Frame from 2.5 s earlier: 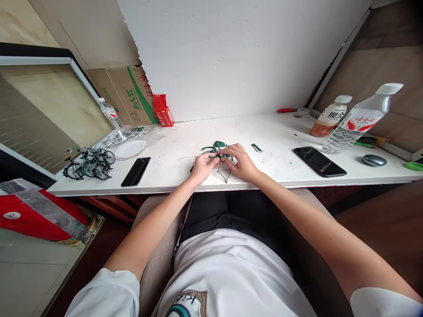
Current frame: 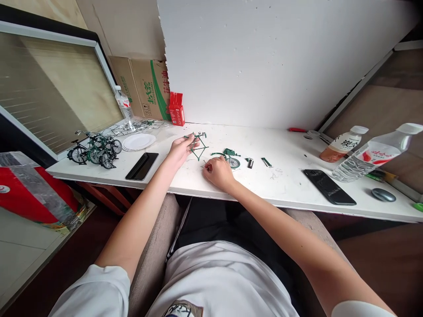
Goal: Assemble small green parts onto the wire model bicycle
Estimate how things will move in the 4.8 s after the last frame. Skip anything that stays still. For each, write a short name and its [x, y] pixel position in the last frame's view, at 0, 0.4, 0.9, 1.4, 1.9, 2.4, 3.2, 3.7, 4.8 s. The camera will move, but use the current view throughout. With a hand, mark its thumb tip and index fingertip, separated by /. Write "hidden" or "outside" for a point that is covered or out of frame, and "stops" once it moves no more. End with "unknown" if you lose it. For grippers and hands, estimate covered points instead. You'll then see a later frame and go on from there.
green wire model bicycle frame: [198, 145] [198, 147] [199, 148] [201, 149] [211, 157] [227, 168] stops
left hand: [197, 135]/[194, 137] [198, 136]/[197, 138] [202, 137]/[199, 138] [204, 137]/[202, 138] [215, 144]/[213, 143] [235, 161]/[232, 154] [240, 164]/[236, 158] [239, 163]/[236, 158] [237, 160]/[234, 156]
right hand: [206, 168]/[206, 170] [202, 166]/[204, 171] [204, 164]/[201, 168] [205, 164]/[203, 167] [236, 152]/[236, 157] [234, 153]/[235, 158] [234, 153]/[233, 158] stops

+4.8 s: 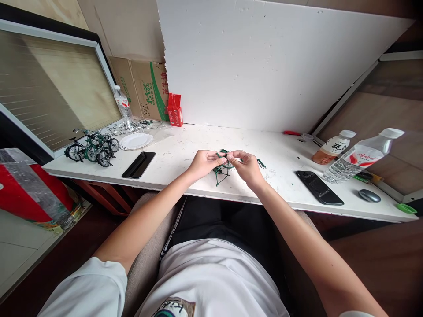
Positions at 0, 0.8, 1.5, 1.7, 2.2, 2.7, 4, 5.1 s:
left hand: [231, 160]/[228, 156] [228, 162]/[225, 160] [228, 163]/[225, 162] stops
right hand: [226, 154]/[226, 158] [223, 158]/[224, 163] [245, 152]/[243, 158] [243, 158]/[245, 164] [243, 174]/[242, 176] [242, 175]/[243, 174] unknown

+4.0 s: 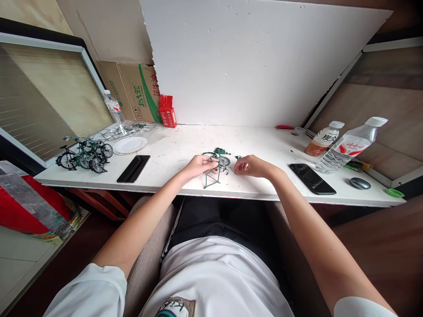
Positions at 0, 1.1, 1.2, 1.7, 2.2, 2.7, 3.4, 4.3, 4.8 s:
green wire model bicycle frame: [211, 173] [212, 173] [212, 173] [211, 173] [212, 172] [212, 174] [221, 178] [213, 173] [215, 170]
left hand: [221, 164]/[220, 162] [222, 164]/[220, 163] [222, 165]/[220, 163] [222, 165]/[220, 163] [222, 165]/[220, 163] [224, 165]/[221, 164] [227, 164]/[229, 166] [223, 159]/[221, 163] [222, 158]/[222, 161]

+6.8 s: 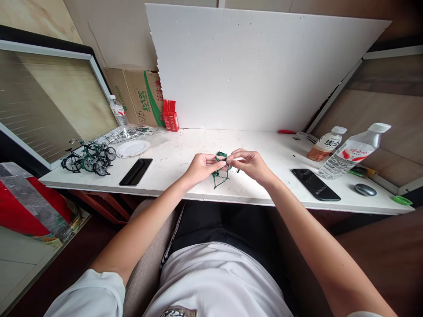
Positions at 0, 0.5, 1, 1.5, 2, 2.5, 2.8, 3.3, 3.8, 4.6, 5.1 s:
green wire model bicycle frame: [220, 172] [221, 173] [220, 175] [212, 169] [202, 160] [202, 160] [200, 160] [202, 164] [201, 169] [200, 178] [199, 177]
left hand: [230, 163]/[229, 160] [229, 163]/[228, 163] [228, 163]/[226, 165] [217, 156]/[216, 158] [204, 149]/[203, 150] [201, 148]/[201, 150] [202, 148]/[200, 150] [206, 152]/[203, 154] [206, 158]/[204, 159] [212, 168]/[208, 171] [213, 168]/[208, 172]
right hand: [227, 161]/[226, 162] [227, 164]/[226, 163] [226, 164]/[225, 164] [231, 155]/[229, 158] [230, 170]/[226, 169] [208, 185]/[202, 177] [207, 185]/[204, 184] [211, 178]/[211, 181] [230, 164]/[224, 166] [226, 162]/[224, 165] [225, 162]/[223, 166]

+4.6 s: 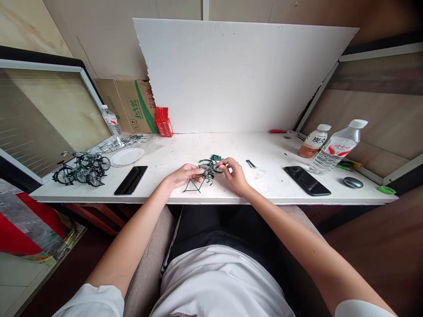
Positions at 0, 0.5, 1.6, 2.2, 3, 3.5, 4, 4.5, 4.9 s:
right hand: [219, 164]/[218, 167] [218, 165]/[217, 168] [216, 167]/[217, 173] [214, 169]/[220, 176] [212, 172]/[217, 180] [213, 171]/[217, 175] stops

